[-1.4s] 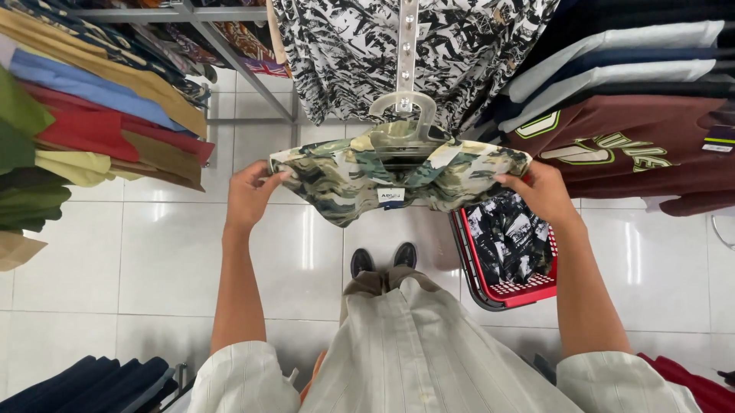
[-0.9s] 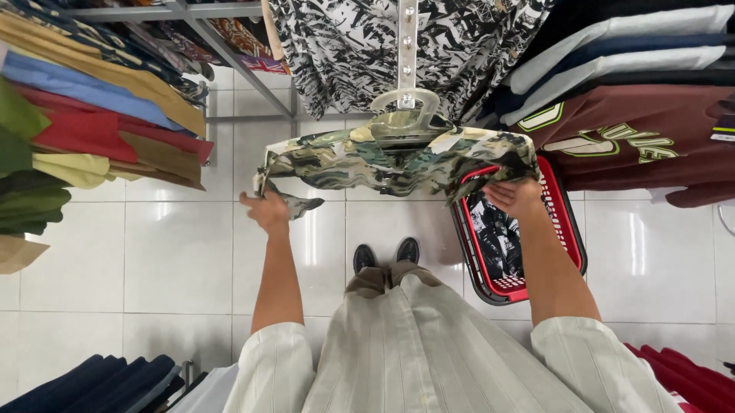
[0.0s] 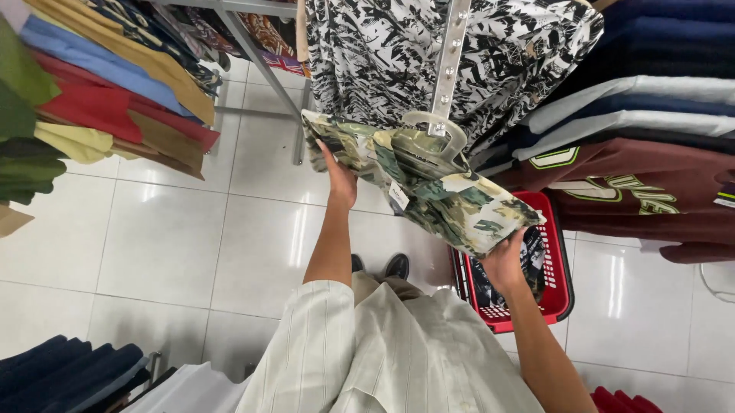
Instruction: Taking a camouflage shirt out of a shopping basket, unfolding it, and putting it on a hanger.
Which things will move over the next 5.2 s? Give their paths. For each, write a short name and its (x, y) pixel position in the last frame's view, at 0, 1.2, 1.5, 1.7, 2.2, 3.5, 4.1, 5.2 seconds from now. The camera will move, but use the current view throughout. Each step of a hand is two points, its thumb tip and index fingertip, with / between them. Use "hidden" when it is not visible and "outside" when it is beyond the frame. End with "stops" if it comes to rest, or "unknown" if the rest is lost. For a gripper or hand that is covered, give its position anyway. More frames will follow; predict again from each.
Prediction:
green camouflage shirt on a clear hanger: (419, 189) (411, 243) (389, 265) (391, 277) (392, 273) (385, 286) (384, 280) (397, 292)
left hand: (311, 131)/(341, 138) (306, 251)/(310, 234) (289, 271)/(300, 259) (288, 289)/(308, 264) (341, 294)/(329, 279) (350, 332)/(332, 287) (357, 330)/(341, 283) (352, 338)/(359, 312)
right hand: (519, 229)/(484, 214) (472, 292)/(473, 286) (473, 314)/(474, 307) (446, 308)/(449, 311) (431, 301)/(438, 302) (392, 334)/(420, 310) (394, 347)/(406, 320) (436, 366)/(435, 334)

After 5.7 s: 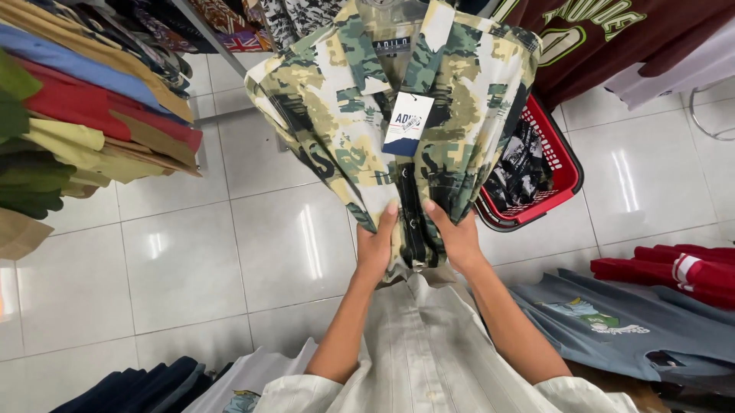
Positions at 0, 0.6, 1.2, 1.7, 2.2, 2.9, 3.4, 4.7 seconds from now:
green camouflage shirt on a clear hanger: (402, 126) (422, 121) (426, 111) (425, 106) (425, 101) (420, 99) (417, 102) (414, 104)
left hand: (392, 202)/(392, 194) (400, 180)/(380, 144) (371, 132)/(373, 164) (390, 158)/(401, 204) (380, 136)/(389, 136) (390, 146)/(410, 185) (406, 159)/(403, 195) (395, 143)/(417, 182)
right hand: (431, 202)/(438, 179) (489, 166)/(479, 141) (500, 107)/(497, 92) (487, 116)/(493, 112) (525, 110)/(480, 112) (484, 137)/(480, 128) (469, 132)/(479, 150) (457, 124)/(456, 147)

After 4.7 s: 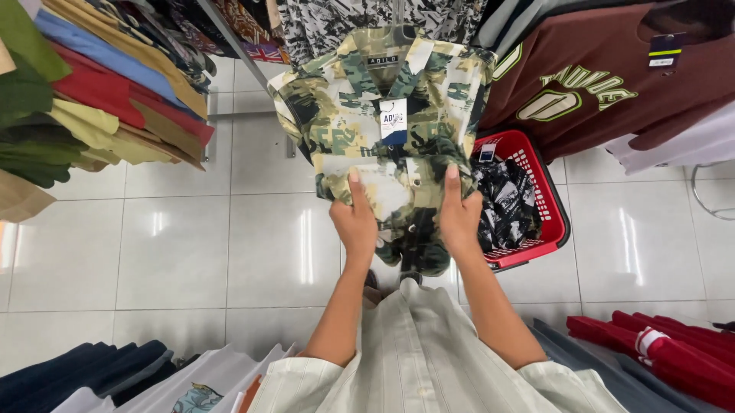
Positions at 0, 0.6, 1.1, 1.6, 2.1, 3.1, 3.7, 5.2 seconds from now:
green camouflage shirt on a clear hanger: (390, 147) (392, 150) (397, 153) (395, 153) (398, 149) (389, 145) (389, 151) (449, 161)
left hand: (366, 180)/(381, 218) (376, 193)/(387, 228) (352, 173)/(363, 170) (385, 182)/(378, 193) (373, 192)/(387, 195) (386, 195)/(399, 222) (312, 208)/(314, 213) (432, 230)/(429, 218)
right hand: (426, 172)/(429, 189) (429, 184)/(426, 212) (465, 172)/(445, 169) (435, 182)/(446, 179) (463, 181)/(471, 177) (419, 195)/(422, 210) (489, 187)/(488, 203) (596, 203)/(569, 201)

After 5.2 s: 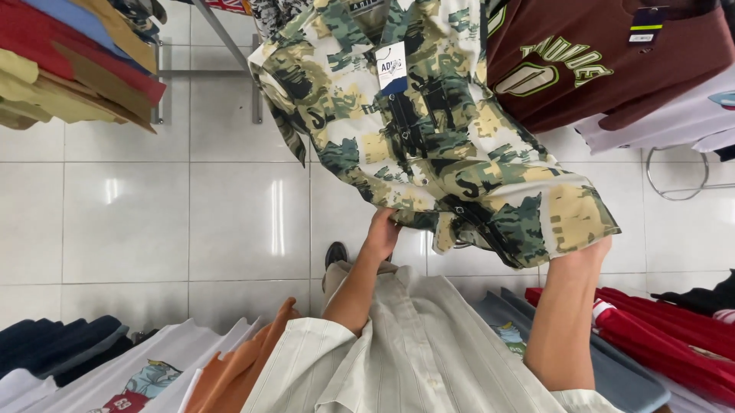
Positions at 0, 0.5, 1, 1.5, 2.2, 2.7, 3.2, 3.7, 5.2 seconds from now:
green camouflage shirt on a clear hanger: (419, 132) (404, 143) (362, 145) (344, 142) (340, 136) (334, 127) (335, 119) (339, 114) (344, 122)
left hand: (399, 205)/(398, 192) (358, 249)/(354, 245) (262, 224)/(275, 228) (238, 213)/(259, 216) (260, 218)/(268, 241) (206, 212)/(212, 204) (221, 180)/(241, 180) (226, 177)/(235, 178) (197, 170)/(215, 163)
right hand: (563, 181)/(537, 177) (531, 166)/(512, 159) (464, 187)/(460, 193) (446, 202)/(432, 212) (417, 213)/(411, 224) (461, 206)/(456, 202) (444, 183)/(430, 195) (451, 176)/(454, 177) (495, 154)/(473, 160)

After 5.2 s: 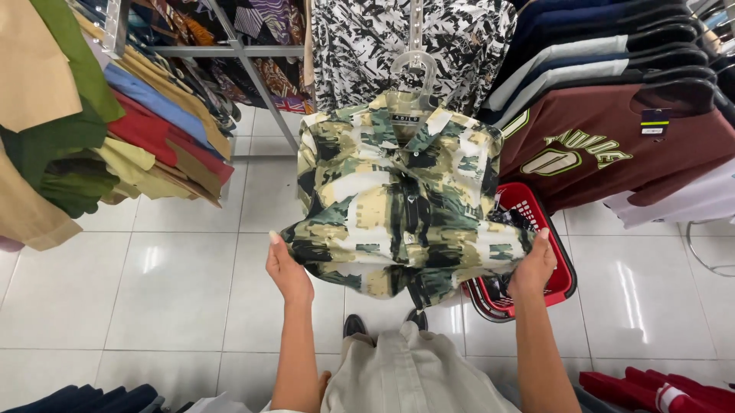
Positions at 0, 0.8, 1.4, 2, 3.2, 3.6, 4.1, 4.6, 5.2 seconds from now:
green camouflage shirt on a clear hanger: (404, 201) (407, 207) (402, 192) (406, 197) (413, 203) (417, 200) (426, 195) (405, 211) (401, 218)
left hand: (276, 240)/(290, 234) (279, 235)/(290, 224) (328, 233)/(328, 239) (309, 233)/(317, 225) (290, 230)/(307, 230) (308, 218)/(323, 212) (345, 207)/(338, 199) (341, 263)/(343, 276) (326, 268)/(312, 270)
right hand: (541, 227)/(520, 232) (535, 231)/(517, 236) (479, 231)/(465, 245) (507, 232)/(489, 229) (529, 229)/(513, 228) (516, 222)/(493, 212) (521, 211)/(519, 211) (461, 268)/(464, 274) (467, 277)/(478, 285)

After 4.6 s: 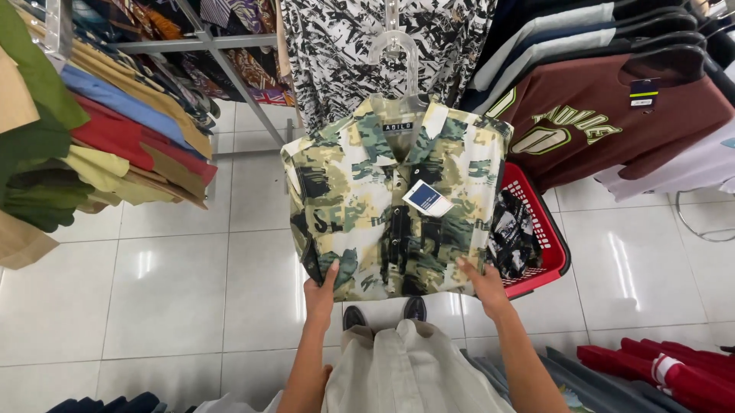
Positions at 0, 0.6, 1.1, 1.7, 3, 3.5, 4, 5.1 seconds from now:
green camouflage shirt on a clear hanger: (397, 204) (394, 211) (391, 217) (402, 207) (396, 223) (393, 211) (394, 228) (396, 219)
left hand: (334, 262)/(337, 275) (320, 267)/(306, 270) (309, 278)/(304, 285) (295, 264)/(302, 260) (291, 271)/(293, 275) (309, 255)/(310, 254) (297, 290)/(301, 295) (332, 327)/(328, 334)
right hand: (458, 260)/(461, 265) (464, 267)/(475, 274) (483, 275)/(486, 277) (507, 260)/(506, 258) (495, 269)/(498, 272) (498, 250)/(489, 246) (495, 285)/(497, 285) (456, 319)/(464, 328)

